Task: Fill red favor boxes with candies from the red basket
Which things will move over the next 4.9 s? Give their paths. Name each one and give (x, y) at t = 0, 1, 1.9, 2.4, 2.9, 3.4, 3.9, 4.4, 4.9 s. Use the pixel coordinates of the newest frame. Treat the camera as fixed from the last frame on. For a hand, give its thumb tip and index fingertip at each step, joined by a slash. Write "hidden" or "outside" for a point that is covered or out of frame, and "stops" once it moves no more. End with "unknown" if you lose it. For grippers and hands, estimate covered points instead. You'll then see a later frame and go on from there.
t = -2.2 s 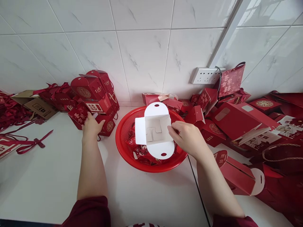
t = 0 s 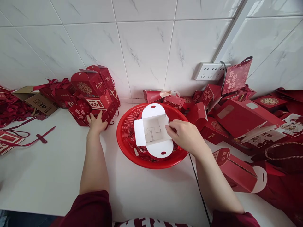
red favor box with white interior and rounded flaps: (156, 131) (148, 112) (144, 115) (147, 123) (149, 121) (145, 112) (137, 105) (141, 107) (146, 111)
large bright red snack packet: hidden (157, 149) (157, 149) (150, 151) (150, 151) (149, 151) (150, 147) (168, 117) (168, 117)
left hand: (109, 123)/(100, 112) (139, 117)/(140, 121) (132, 116)/(127, 122) (137, 119)/(138, 119) (139, 118)/(138, 114) (134, 111)/(133, 107) (126, 106)/(125, 102) (129, 108)/(127, 103) (134, 111)/(132, 105)
right hand: (168, 126)/(177, 134) (168, 118)/(166, 124) (163, 144)/(153, 140) (159, 150)/(148, 148) (159, 160)/(145, 143) (156, 156)/(151, 157) (159, 147)/(152, 143) (174, 129)/(173, 134) (172, 139)/(160, 134)

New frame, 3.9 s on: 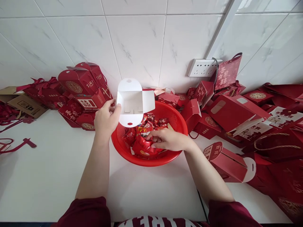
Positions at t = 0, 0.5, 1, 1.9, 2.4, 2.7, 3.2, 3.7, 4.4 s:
red favor box with white interior and rounded flaps: (131, 103) (135, 105) (140, 109) (144, 116) (143, 122) (148, 135) (151, 142) (153, 139) (139, 123)
large bright red snack packet: (143, 146) (161, 115) stops
small dark red and white wrapped candy: hidden hidden hidden hidden (160, 153) (166, 141) (146, 147) (150, 140) (140, 128)
left hand: (119, 105)/(118, 101) (122, 107)/(120, 102) (128, 110)/(125, 104) (134, 114)/(130, 107) (133, 118)/(132, 109) (139, 125)/(142, 110) (147, 131)/(154, 119) (146, 129)/(154, 118) (128, 120)/(130, 107)
right hand: (154, 145)/(148, 142) (169, 127)/(169, 131) (167, 137)/(155, 132) (162, 147)/(157, 146) (163, 161)/(157, 159) (166, 147)/(161, 148) (154, 143)/(150, 146) (155, 148)/(149, 153) (162, 139)/(159, 140)

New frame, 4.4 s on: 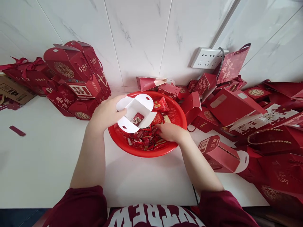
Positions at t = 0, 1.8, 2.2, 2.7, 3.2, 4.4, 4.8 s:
red favor box with white interior and rounded flaps: (136, 114) (149, 129) (153, 130) (152, 130) (153, 129) (131, 107) (131, 108)
small dark red and white wrapped candy: (137, 119) (150, 131) (152, 131) hidden hidden (134, 112) (134, 113)
small dark red wrapped candy: hidden (173, 116) (162, 126) (147, 132) hidden (128, 115) (128, 116)
left hand: (125, 110)/(127, 96) (140, 119)/(124, 124) (144, 120)/(129, 124) (142, 122)/(129, 123) (140, 120)/(130, 121) (115, 106)/(109, 112) (117, 107)/(108, 113)
right hand: (159, 131)/(156, 132) (179, 114)/(172, 110) (171, 119)/(162, 119) (154, 128)/(145, 128) (145, 135)/(148, 144) (163, 131)/(158, 127) (163, 137)/(160, 134)

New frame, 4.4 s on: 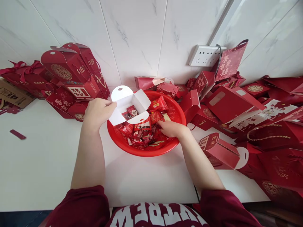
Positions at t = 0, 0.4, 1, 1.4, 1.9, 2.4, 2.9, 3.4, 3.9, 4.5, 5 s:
red favor box with white interior and rounded flaps: (129, 107) (129, 109) (130, 108) (146, 119) (156, 131) (156, 131) (156, 131) (155, 128) (155, 126) (156, 129) (158, 127)
small dark red and white wrapped candy: (133, 112) (133, 113) (134, 113) (150, 122) (157, 131) (157, 131) (157, 131) hidden hidden hidden (158, 130)
small dark red wrapped candy: (126, 115) (126, 116) (127, 117) (142, 126) (150, 133) (150, 133) hidden hidden hidden hidden (151, 133)
red candy packet with gold lettering: hidden hidden (157, 131) (155, 128) (160, 111) (156, 115) (167, 112) (151, 126) (150, 126) (152, 124) (153, 125)
left hand: (114, 107)/(108, 113) (115, 107)/(107, 113) (117, 107)/(110, 115) (135, 113)/(124, 120) (148, 105)/(147, 111) (155, 117)/(156, 123) (156, 118)/(154, 128) (143, 125)/(149, 128) (143, 125)/(148, 125) (144, 126)/(149, 127) (144, 119)/(149, 113)
right hand: (162, 130)/(157, 126) (163, 136)/(160, 133) (161, 135)/(160, 136) (167, 124)/(166, 123) (168, 109)/(171, 108) (159, 125)/(156, 105) (165, 120)/(162, 108) (155, 129)/(152, 125) (155, 124)/(153, 125) (152, 138)/(149, 140) (181, 117)/(175, 121)

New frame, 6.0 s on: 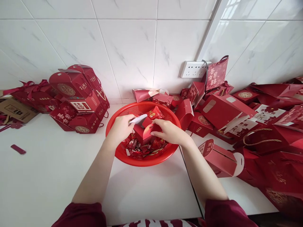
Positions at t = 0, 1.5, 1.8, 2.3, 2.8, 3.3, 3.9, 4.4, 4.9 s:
red favor box with white interior and rounded flaps: (144, 129) (149, 126) (148, 125) (146, 123) (145, 122) (147, 122) (54, 109) (74, 114) (73, 115)
left hand: (136, 122)/(139, 123) (137, 116)/(143, 106) (149, 126)/(148, 112) (151, 130)/(143, 109) (149, 127)/(144, 109) (153, 133)/(144, 110) (58, 110)/(30, 100) (88, 114)/(55, 104) (88, 117)/(63, 109)
right hand: (152, 132)/(152, 129) (160, 118)/(157, 104) (162, 122)/(164, 100) (159, 123)/(153, 121) (153, 127)/(146, 125) (152, 130)/(146, 130) (165, 120)/(160, 119) (160, 124)/(155, 122) (159, 124)/(155, 123)

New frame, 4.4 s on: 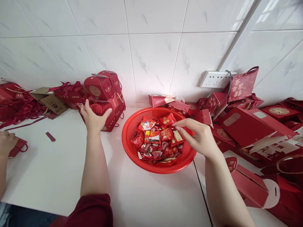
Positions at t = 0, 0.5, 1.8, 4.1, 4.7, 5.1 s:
left hand: (110, 112)/(86, 101) (109, 115)/(91, 105) unknown
right hand: (179, 130)/(174, 128) (177, 129)/(173, 128) (178, 128)/(174, 128) (198, 123)/(193, 122) (268, 137)/(261, 135) (223, 132)/(216, 134)

